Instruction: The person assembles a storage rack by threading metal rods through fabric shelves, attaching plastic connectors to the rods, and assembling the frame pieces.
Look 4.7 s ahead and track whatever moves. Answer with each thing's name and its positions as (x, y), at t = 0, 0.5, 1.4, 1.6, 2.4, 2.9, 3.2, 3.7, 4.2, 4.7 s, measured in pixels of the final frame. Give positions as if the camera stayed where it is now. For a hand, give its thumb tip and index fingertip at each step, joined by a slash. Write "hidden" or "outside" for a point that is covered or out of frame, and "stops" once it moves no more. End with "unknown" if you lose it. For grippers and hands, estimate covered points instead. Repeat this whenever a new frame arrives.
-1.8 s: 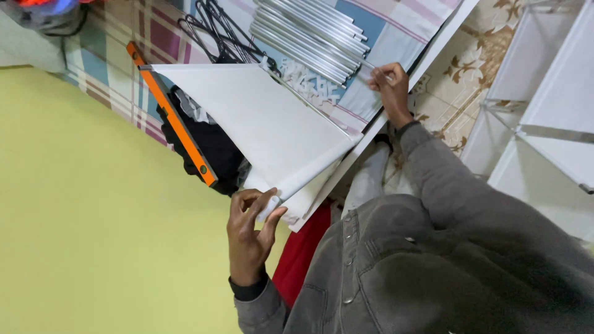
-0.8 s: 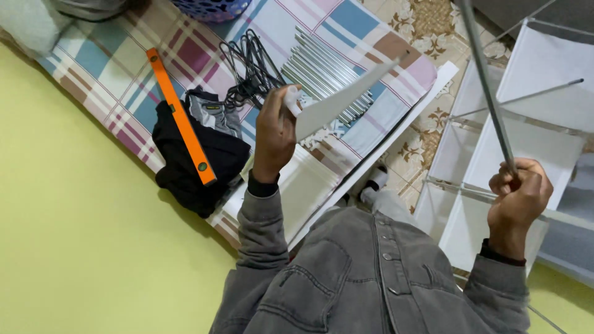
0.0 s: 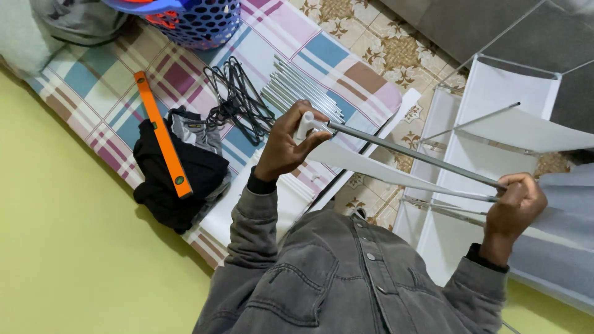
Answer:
white fabric shelf panel with rods: (376, 169) (386, 165) (410, 175) (400, 174) (396, 168) (374, 173) (376, 175) (375, 171) (390, 173) (381, 167)
silver metal rod: (418, 156) (426, 159) (441, 175) (439, 172) (427, 165) (409, 158) (409, 159) (403, 160) (412, 166) (400, 155)
left hand: (331, 136)/(323, 122) (345, 128)/(340, 118) (367, 124)/(356, 129) (346, 124)/(337, 135) (303, 116)/(323, 127) (293, 106)/(319, 122) (300, 109)/(318, 126) (306, 118)/(321, 133) (326, 133)/(329, 144) (292, 119)/(298, 132)
right hand: (516, 187)/(496, 189) (528, 199)/(508, 198) (535, 217)/(519, 213) (551, 204)/(533, 205) (499, 199)/(516, 204) (489, 200)/(498, 198) (483, 193)/(493, 196) (471, 187)/(479, 194) (478, 188)/(490, 187) (480, 190)/(502, 170)

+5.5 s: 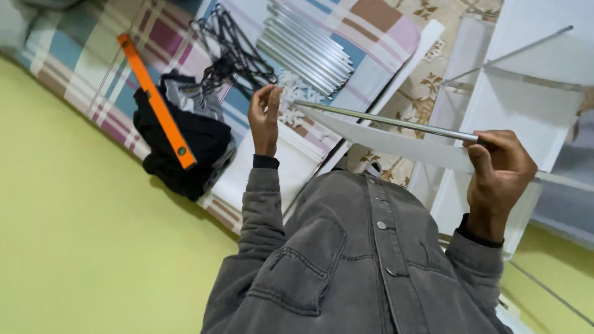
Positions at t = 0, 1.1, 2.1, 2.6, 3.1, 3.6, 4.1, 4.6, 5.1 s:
white fabric shelf panel with rods: (390, 144) (360, 109) (363, 102) (375, 98) (401, 103) (420, 117) (409, 118) (423, 117) (421, 114)
silver metal rod: (382, 120) (355, 90) (357, 90) (367, 73) (377, 74) (363, 83) (348, 97) (359, 94) (364, 88)
white plastic connector: hidden hidden (308, 104) (305, 104) (400, 75) (416, 86) (421, 92) (422, 94) (418, 97)
left hand: (275, 91)/(274, 87) (306, 110)/(303, 110) (307, 98)/(304, 98) (303, 109)/(304, 110) (390, 87)/(386, 77) (405, 95)/(405, 86) (411, 104)/(411, 94) (415, 105)/(414, 97) (413, 109)/(409, 100)
right hand: (470, 144)/(475, 139) (398, 119)/(407, 113) (396, 115)/(403, 104) (415, 102)/(423, 93) (414, 108)/(422, 94) (409, 110)/(424, 88) (409, 122)/(428, 86) (409, 120)/(432, 88) (414, 112)/(425, 93)

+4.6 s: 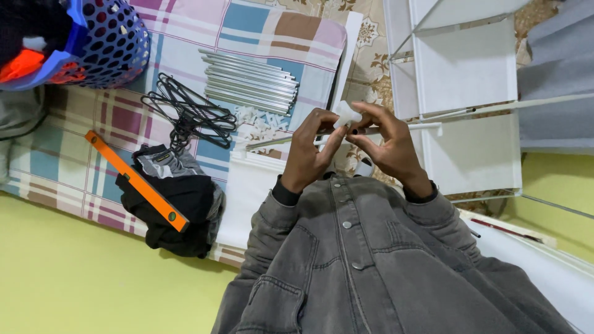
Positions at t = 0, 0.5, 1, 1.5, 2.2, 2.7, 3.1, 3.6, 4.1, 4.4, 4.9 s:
white fabric shelf panel with rods: (357, 135) (354, 133) (353, 144) (348, 140) (345, 139) (344, 143) (345, 139) (355, 141) (347, 153) (347, 149) (357, 139)
silver metal rod: (290, 139) (291, 133) (289, 145) (287, 153) (288, 146) (287, 149) (291, 153) (290, 151) (298, 154) (285, 141) (310, 117)
white plastic connector: (346, 114) (343, 119) (351, 122) (363, 118) (369, 122) (368, 117) (363, 121) (360, 140) (353, 147) (344, 143) (347, 134)
left hand: (343, 129)/(339, 121) (343, 133)/(336, 126) (345, 137)/(336, 112) (341, 135)/(347, 116) (341, 134)/(350, 116) (340, 130)/(351, 111) (355, 141)/(349, 110) (350, 139)/(349, 128) (343, 128)/(341, 109) (341, 124)/(343, 110) (349, 150)/(346, 123)
right hand: (348, 141)/(353, 104) (349, 132)/(349, 112) (353, 130)/(352, 116) (368, 125)/(364, 109) (375, 122)/(368, 110) (377, 118)/(372, 106) (362, 128)/(365, 113) (363, 135)/(356, 123) (356, 143)/(351, 132) (351, 143)/(346, 128) (356, 133)/(351, 118)

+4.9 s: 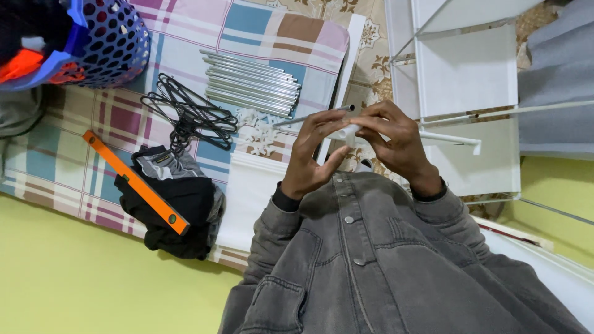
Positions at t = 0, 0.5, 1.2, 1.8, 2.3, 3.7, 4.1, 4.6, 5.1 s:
white fabric shelf panel with rods: (357, 139) (362, 136) (352, 149) (357, 153) (342, 113) (342, 135) (345, 135) (362, 134) (340, 130)
silver metal rod: (311, 117) (306, 117) (299, 123) (298, 119) (257, 91) (234, 108) (235, 107) (260, 103) (252, 105)
white plastic connector: (347, 134) (339, 131) (337, 134) (340, 127) (247, 109) (233, 125) (238, 123) (265, 119) (292, 118)
left hand: (349, 150)/(346, 123) (339, 136)/(342, 122) (338, 137)/(342, 125) (353, 140)/(349, 117) (262, 104)/(264, 106) (218, 119)/(239, 123) (224, 117)/(248, 121) (250, 113)/(278, 119) (299, 108)/(307, 116)
right hand: (356, 134)/(351, 118) (348, 137)/(353, 109) (345, 144)/(350, 117) (345, 135)/(353, 114) (408, 113)/(425, 91) (475, 90)/(447, 105) (484, 91)/(447, 102) (488, 90)/(451, 95) (365, 120)/(369, 108)

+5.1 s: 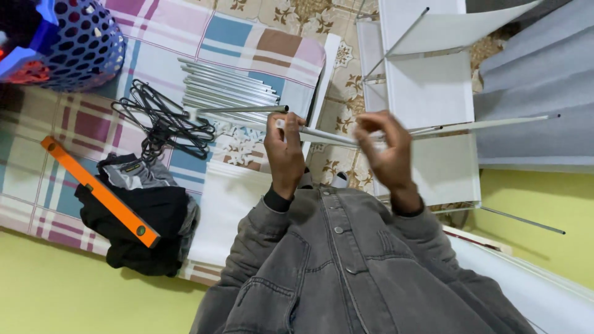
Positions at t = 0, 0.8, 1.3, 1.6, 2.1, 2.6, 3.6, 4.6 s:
white fabric shelf panel with rods: (329, 139) (331, 142) (343, 150) (342, 146) (362, 141) (326, 128) (315, 148) (307, 156)
silver metal rod: (243, 109) (260, 101) (281, 142) (281, 142) (293, 118) (242, 112) (251, 105) (257, 117)
white plastic connector: (283, 125) (334, 131) (362, 127) (361, 128) (334, 133) (246, 128) (282, 116) (293, 123)
left hand: (291, 115)/(297, 124) (319, 125)/(314, 110) (336, 130)/(343, 109) (336, 131)/(342, 108) (352, 138)/(340, 121) (231, 121)/(246, 123) (276, 105)/(288, 111) (285, 107)/(297, 118)
right hand: (354, 131)/(357, 119) (342, 134)/(339, 108) (366, 128)/(363, 110) (362, 127)/(361, 112) (340, 139)/(337, 120) (388, 128)/(393, 113) (296, 130)/(297, 117) (304, 133)/(305, 127)

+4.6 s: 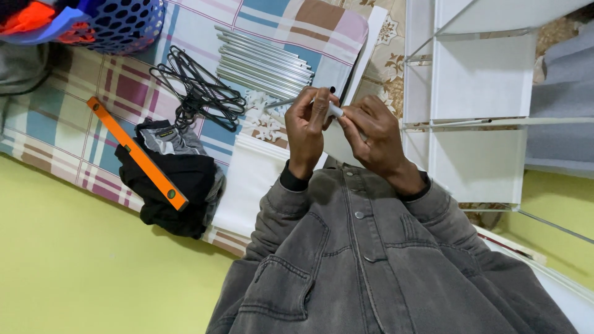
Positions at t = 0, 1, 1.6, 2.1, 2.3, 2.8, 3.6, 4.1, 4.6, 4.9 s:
white fabric shelf panel with rods: (342, 144) (348, 136) (362, 118) (370, 134) (369, 131) (365, 105) (331, 115) (329, 118) (324, 123) (322, 120)
silver metal rod: (292, 100) (321, 95) (314, 87) (317, 109) (314, 108) (306, 107) (306, 117) (323, 109) (315, 114) (309, 112)
white plastic connector: (329, 109) (272, 92) (321, 121) (343, 125) (342, 123) (353, 116) (368, 115) (420, 107) (412, 111) (414, 110)
left hand: (323, 91)/(334, 103) (251, 78)/(269, 86) (300, 88)/(338, 79) (331, 88)/(359, 104) (335, 99)/(353, 106) (345, 97)/(352, 101) (360, 103)/(358, 97) (381, 115)/(384, 106) (377, 117)/(379, 102) (377, 118)/(381, 101)
right hand: (340, 119)/(342, 113) (362, 117)/(366, 110) (377, 118)/(378, 110) (384, 121)/(385, 115) (383, 122)/(384, 114) (359, 134)/(368, 117) (370, 126)/(379, 113) (435, 108)/(429, 97) (427, 116)/(414, 104) (431, 114)/(410, 107)

